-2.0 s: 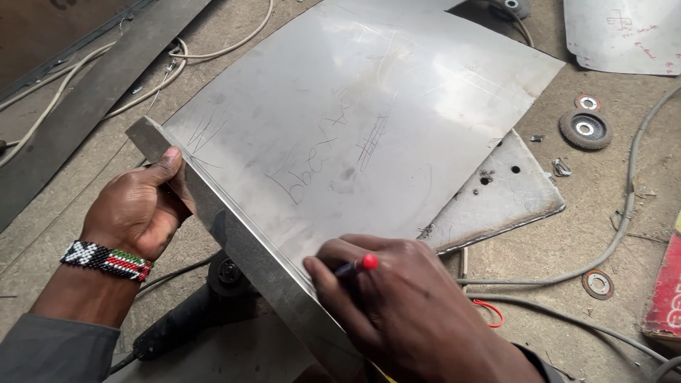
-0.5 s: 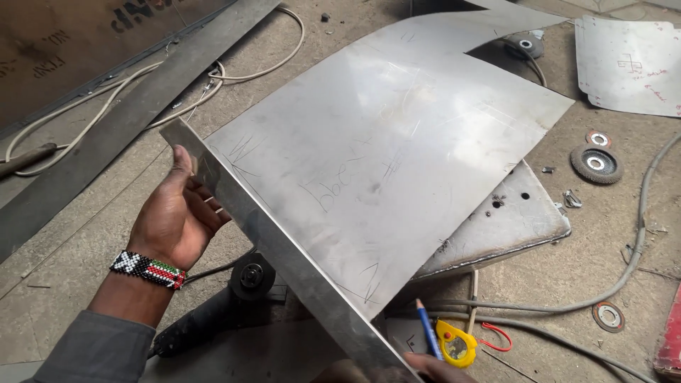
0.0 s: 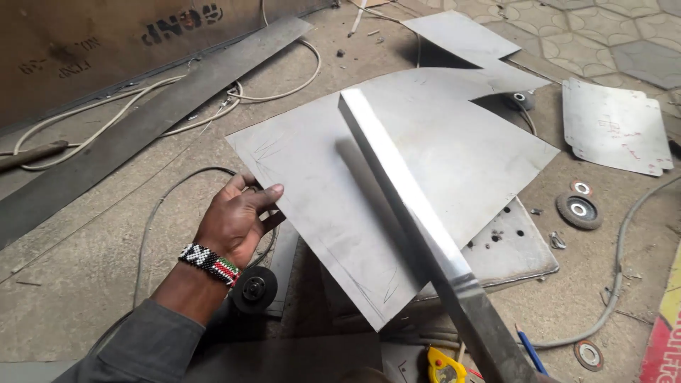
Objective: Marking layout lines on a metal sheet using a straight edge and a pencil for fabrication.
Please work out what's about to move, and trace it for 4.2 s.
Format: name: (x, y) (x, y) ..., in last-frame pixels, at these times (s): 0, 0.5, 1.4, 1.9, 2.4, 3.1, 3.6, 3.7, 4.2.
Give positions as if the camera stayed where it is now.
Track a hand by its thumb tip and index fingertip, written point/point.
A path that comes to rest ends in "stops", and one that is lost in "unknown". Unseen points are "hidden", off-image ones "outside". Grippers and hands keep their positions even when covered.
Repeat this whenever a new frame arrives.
large cut metal sheet: (399, 160) (395, 183) (414, 172) (378, 212) (393, 190) (424, 182) (419, 202) (417, 211) (417, 211)
metal straight edge bar: (420, 246) (525, 225) (534, 197) (472, 245) (478, 232) (512, 309) (517, 330) (519, 332) (544, 348)
blue pencil with red end: hidden (615, 352) (567, 340) outside outside outside outside outside outside
left hand: (281, 185)/(266, 176) (313, 263)/(294, 253) (264, 165)/(257, 192) (257, 269)/(243, 269) (432, 275)/(426, 181) (537, 284)/(548, 224) (548, 277)/(565, 222) (552, 277)/(569, 212) (545, 288)/(564, 215)

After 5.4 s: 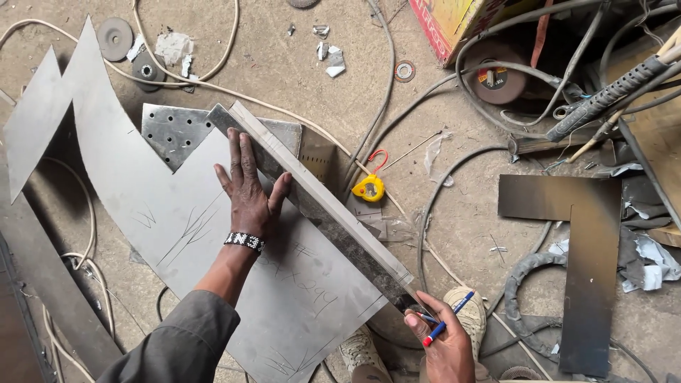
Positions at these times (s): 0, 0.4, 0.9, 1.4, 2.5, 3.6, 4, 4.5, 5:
blue pencil with red end: (448, 318) (448, 318) (492, 309) (430, 309) (417, 287) (429, 303) (425, 304) (431, 310) (422, 299)
right hand: (408, 313)/(417, 292) (407, 314)/(418, 293) (499, 307)/(485, 285) (421, 302)/(417, 303) (387, 311)/(406, 273) (421, 294)/(410, 291) (419, 297)/(406, 293) (421, 304)/(409, 299) (412, 293)/(400, 290)

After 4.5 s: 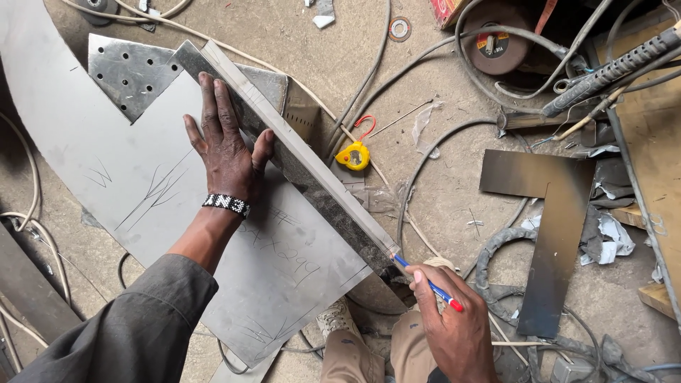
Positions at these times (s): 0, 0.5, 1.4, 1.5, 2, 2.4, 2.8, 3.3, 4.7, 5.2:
blue pencil with red end: (427, 281) (419, 270) (427, 278) (431, 283) (397, 243) (365, 217) (314, 122) (191, 45) (281, 124) (300, 150)
right hand: (418, 274)/(403, 270) (409, 264)/(395, 260) (418, 274)/(405, 272) (422, 277)/(408, 274) (387, 240)/(375, 229) (357, 214)/(347, 211) (302, 127)/(289, 124) (177, 41)/(183, 52) (257, 117)/(266, 139) (288, 147)/(284, 149)

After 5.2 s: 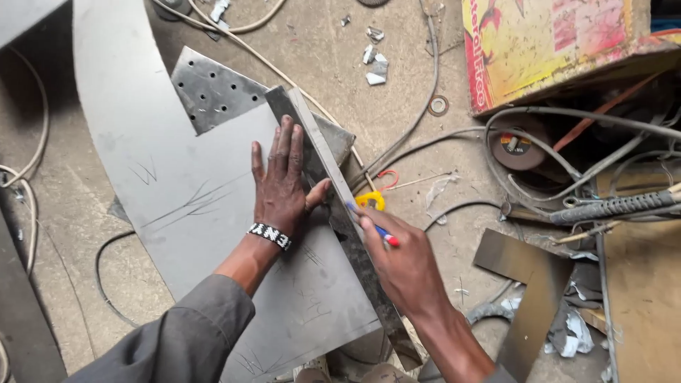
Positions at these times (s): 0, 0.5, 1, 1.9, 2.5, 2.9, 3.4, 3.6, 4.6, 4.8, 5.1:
large cut metal sheet: (223, 204) (223, 204) (223, 204) (223, 204) (259, 198) (248, 192) stops
metal straight edge bar: (338, 218) (335, 219) (340, 222) (333, 215) (263, 275) (231, 283) (220, 305) (221, 306) (218, 293) (219, 289) (218, 297)
blue pencil with red end: (372, 224) (349, 178) (405, 279) (426, 322) outside outside outside outside (322, 379) (323, 372) outside
left hand: (331, 179)/(300, 130) (331, 180)/(298, 133) (334, 181)/(303, 134) (226, 216)/(173, 195) (200, 296)/(210, 291) (165, 292)/(198, 288) (207, 257)/(146, 215) (200, 253)/(142, 207) (188, 244)/(125, 176) (197, 252)/(124, 175) (202, 262)/(130, 177)
right hand: (367, 222)/(355, 217) (346, 179)/(331, 178) (400, 277)/(386, 269) (391, 350)/(407, 323) outside outside outside outside/(308, 382) outside/(305, 378) outside/(306, 376) outside

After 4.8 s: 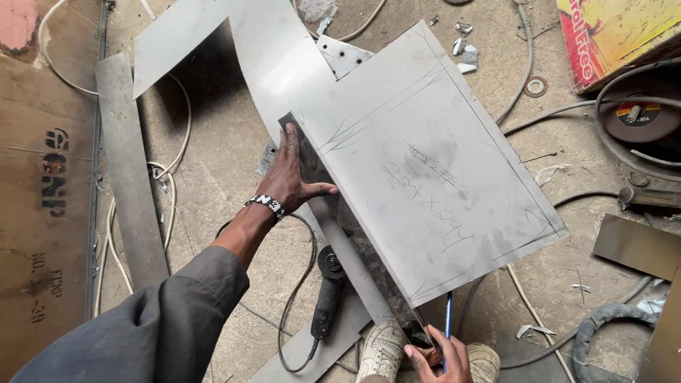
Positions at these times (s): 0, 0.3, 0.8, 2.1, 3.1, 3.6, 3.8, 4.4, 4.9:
blue pencil with red end: (447, 324) (452, 339) (440, 346) (444, 339) (503, 353) (440, 330) (439, 332) (433, 332) (424, 323)
right hand: (409, 347)/(427, 329) (417, 357)/(434, 335) (409, 365)/(425, 343) (413, 360)/(427, 338) outside/(496, 358) (443, 325)/(424, 321) (437, 324)/(422, 321) (429, 325)/(415, 322) (415, 316)/(404, 313)

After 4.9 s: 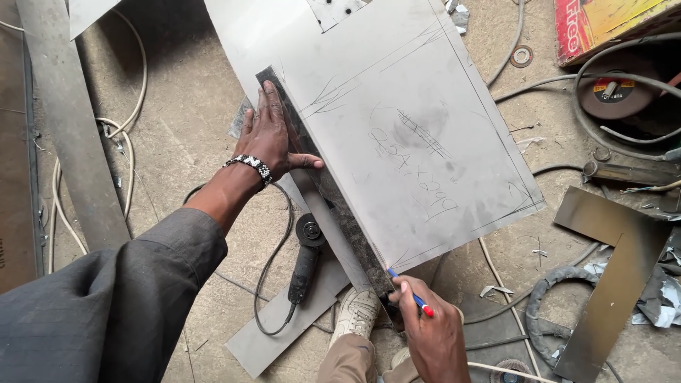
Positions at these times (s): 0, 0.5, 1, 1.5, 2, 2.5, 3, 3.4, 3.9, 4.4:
metal straight edge bar: (330, 194) (327, 197) (329, 194) (332, 196) (326, 186) (321, 181) (322, 184) (323, 186) (324, 189) (325, 191)
blue pencil with red end: (410, 290) (439, 319) (414, 293) (378, 199) (302, 81) (293, 68) (311, 105) (317, 117) (313, 118) (304, 108)
right hand: (402, 284)/(389, 280) (431, 310)/(417, 306) (415, 293)/(404, 271) (374, 196)/(362, 189) (295, 74)/(291, 78) (283, 59)/(280, 69) (309, 89)/(301, 107) (305, 102)/(303, 124) (308, 105)/(309, 131) (297, 99)/(297, 118)

